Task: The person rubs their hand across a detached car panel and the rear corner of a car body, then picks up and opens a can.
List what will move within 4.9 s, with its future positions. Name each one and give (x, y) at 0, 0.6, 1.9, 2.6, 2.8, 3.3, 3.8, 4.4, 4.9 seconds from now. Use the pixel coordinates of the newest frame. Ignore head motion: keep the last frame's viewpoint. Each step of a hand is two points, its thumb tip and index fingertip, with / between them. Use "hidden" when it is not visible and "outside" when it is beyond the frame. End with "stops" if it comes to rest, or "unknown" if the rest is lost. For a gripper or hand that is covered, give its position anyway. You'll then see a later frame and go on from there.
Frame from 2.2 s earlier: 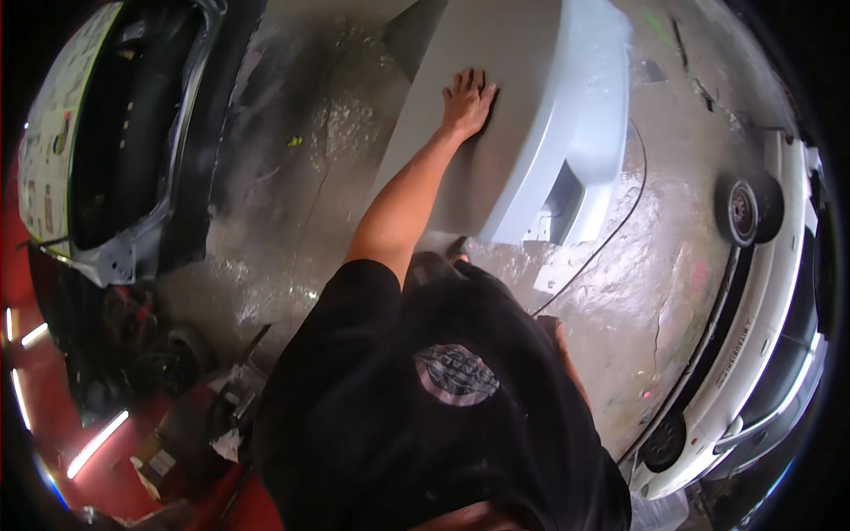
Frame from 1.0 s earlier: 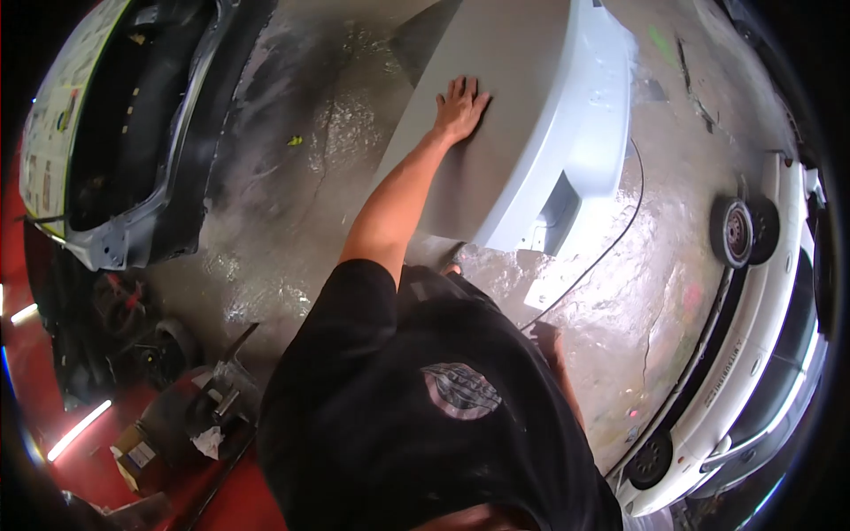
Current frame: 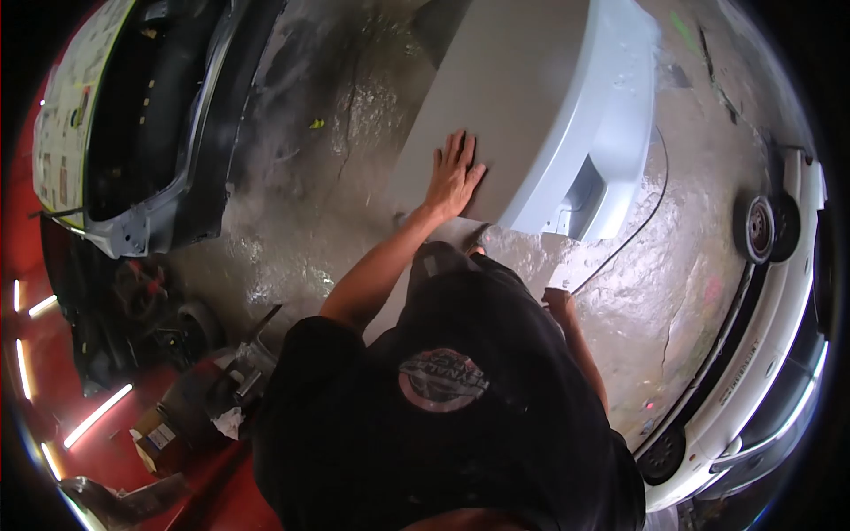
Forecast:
left hand: (483, 169)/(470, 139) (518, 53)/(507, 37) (487, 139)/(480, 107) (466, 186)/(461, 150) (483, 139)/(478, 108) (503, 88)/(495, 65) (470, 194)/(467, 157) (488, 133)/(484, 103) (484, 115)/(483, 85)
right hand: (546, 295)/(544, 289) (531, 333)/(531, 326) (498, 328)/(498, 325) (495, 322)/(499, 318) (489, 329)/(494, 322) (460, 347)/(465, 342) (452, 347)/(456, 341) (423, 348)/(427, 344) (381, 280)/(387, 279)

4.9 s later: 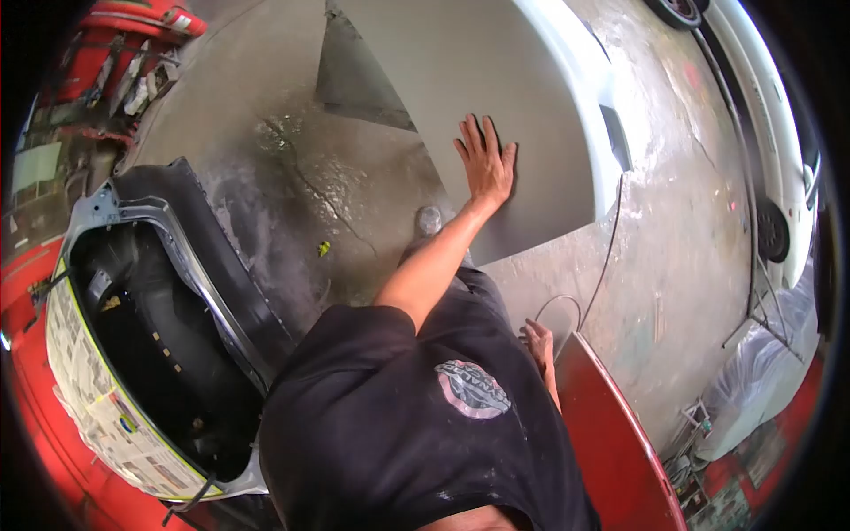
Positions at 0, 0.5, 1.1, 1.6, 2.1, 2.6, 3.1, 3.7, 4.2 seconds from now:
left hand: (512, 144)/(484, 118) (476, 75)/(447, 58) outside outside outside outside outside outside (421, 9)/(399, 1)
right hand: (529, 326)/(528, 320) (526, 326)/(525, 322) (455, 263)/(456, 264) (422, 221)/(425, 226) (421, 199)/(426, 207) (418, 176)/(422, 183) (413, 180)/(418, 190) (418, 198)/(422, 206) (473, 268)/(474, 265)

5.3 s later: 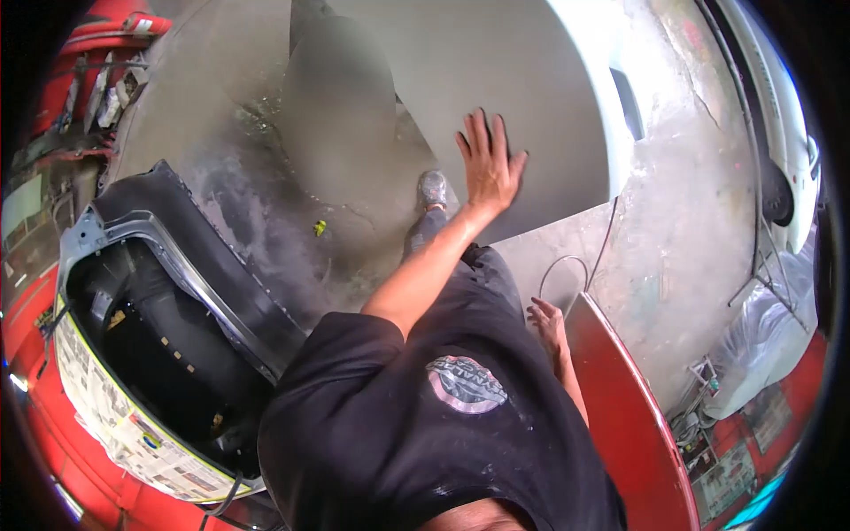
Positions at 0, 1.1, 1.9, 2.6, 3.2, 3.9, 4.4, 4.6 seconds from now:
left hand: (524, 156)/(495, 120) (552, 221)/(525, 197) (482, 76)/(445, 58) (517, 143)/(482, 116) (451, 35)/(416, 21) (539, 201)/(508, 176) (550, 248)/(523, 222) (536, 208)/(506, 182)
right hand: (535, 309)/(533, 299) (598, 323)/(595, 313) (590, 324)/(588, 316) (592, 319)/(589, 310) (581, 317)/(578, 308) (596, 323)/(594, 314) stops

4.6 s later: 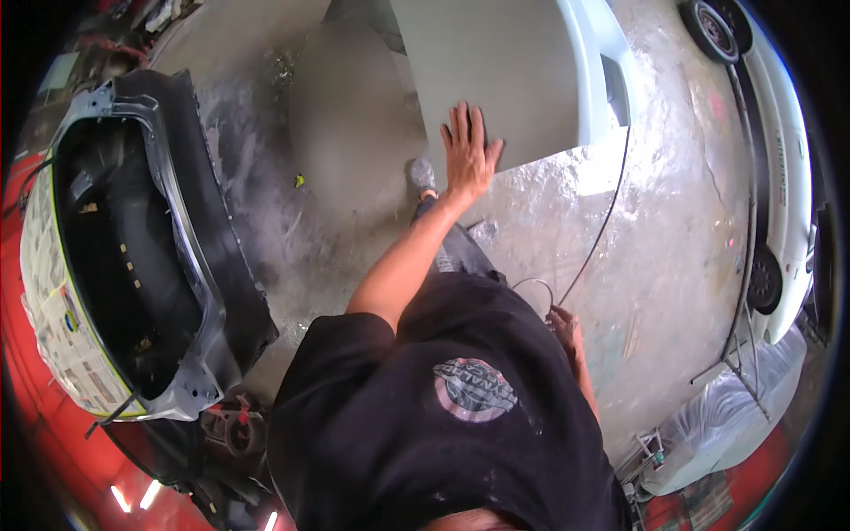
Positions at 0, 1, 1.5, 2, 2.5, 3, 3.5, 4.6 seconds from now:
left hand: (501, 142)/(474, 110) (495, 67)/(467, 41) (543, 57)/(529, 18) (463, 82)/(443, 54) (581, 127)/(572, 73) (508, 151)/(488, 115) (533, 11)/outside (568, 62)/(539, 30)
right hand: (553, 315)/(552, 307) (543, 306)/(542, 299) (535, 307)/(535, 299) (537, 293)/(537, 285) (543, 300)/(543, 293) (548, 302)/(546, 294) (548, 312)/(547, 303) (556, 318)/(555, 311)

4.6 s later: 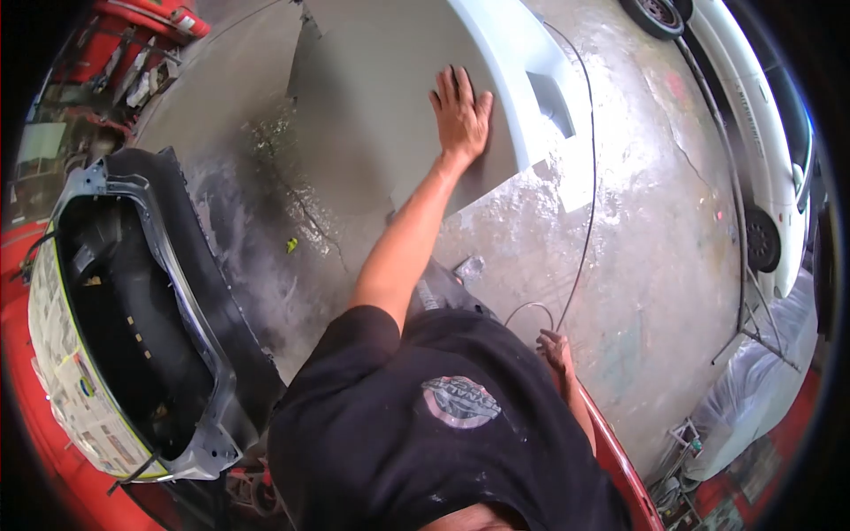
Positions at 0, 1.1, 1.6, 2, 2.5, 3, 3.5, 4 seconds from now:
left hand: (490, 96)/(460, 72) (520, 193)/(493, 153) (461, 60)/(433, 45) (520, 186)/(490, 150) (483, 89)/(454, 63) (440, 49)/(416, 32) outside outside
right hand: (543, 337)/(542, 330) (543, 324)/(540, 319) (543, 331)/(541, 325) (539, 317)/(536, 312) (525, 314)/(524, 311) (451, 296)/(452, 292) (420, 298)/(422, 298) (354, 159)/(359, 167)

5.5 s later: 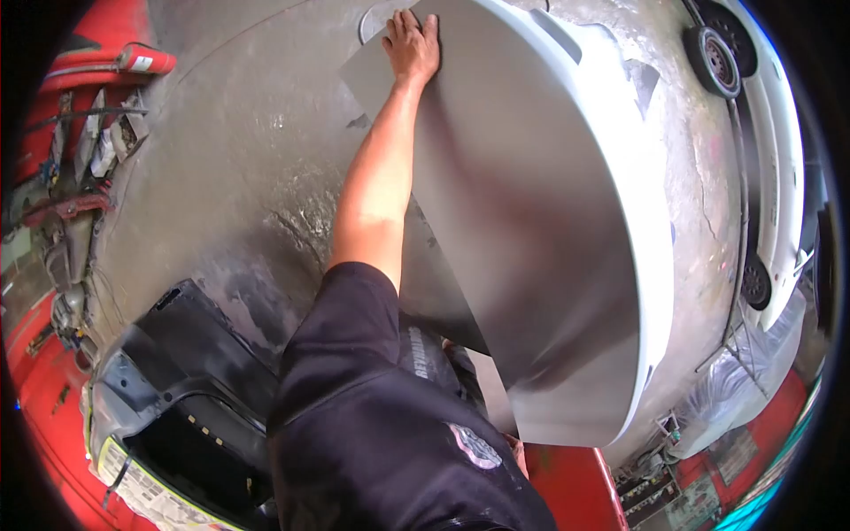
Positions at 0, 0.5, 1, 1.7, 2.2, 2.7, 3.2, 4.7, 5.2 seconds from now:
left hand: (435, 18)/(407, 10) (491, 94)/(455, 65) (439, 64)/(405, 48) (440, 177)/(412, 152) (381, 322)/(374, 323) (459, 402)/(450, 382) (479, 443)/(476, 427) unknown
right hand: (502, 438)/(500, 433) (506, 428)/(501, 422) (509, 426)/(507, 421) (502, 423)/(500, 414) (487, 437)/(487, 428) (476, 444)/(477, 436) (455, 446)/(456, 439) (426, 455)/(425, 450) (398, 451)/(395, 448)

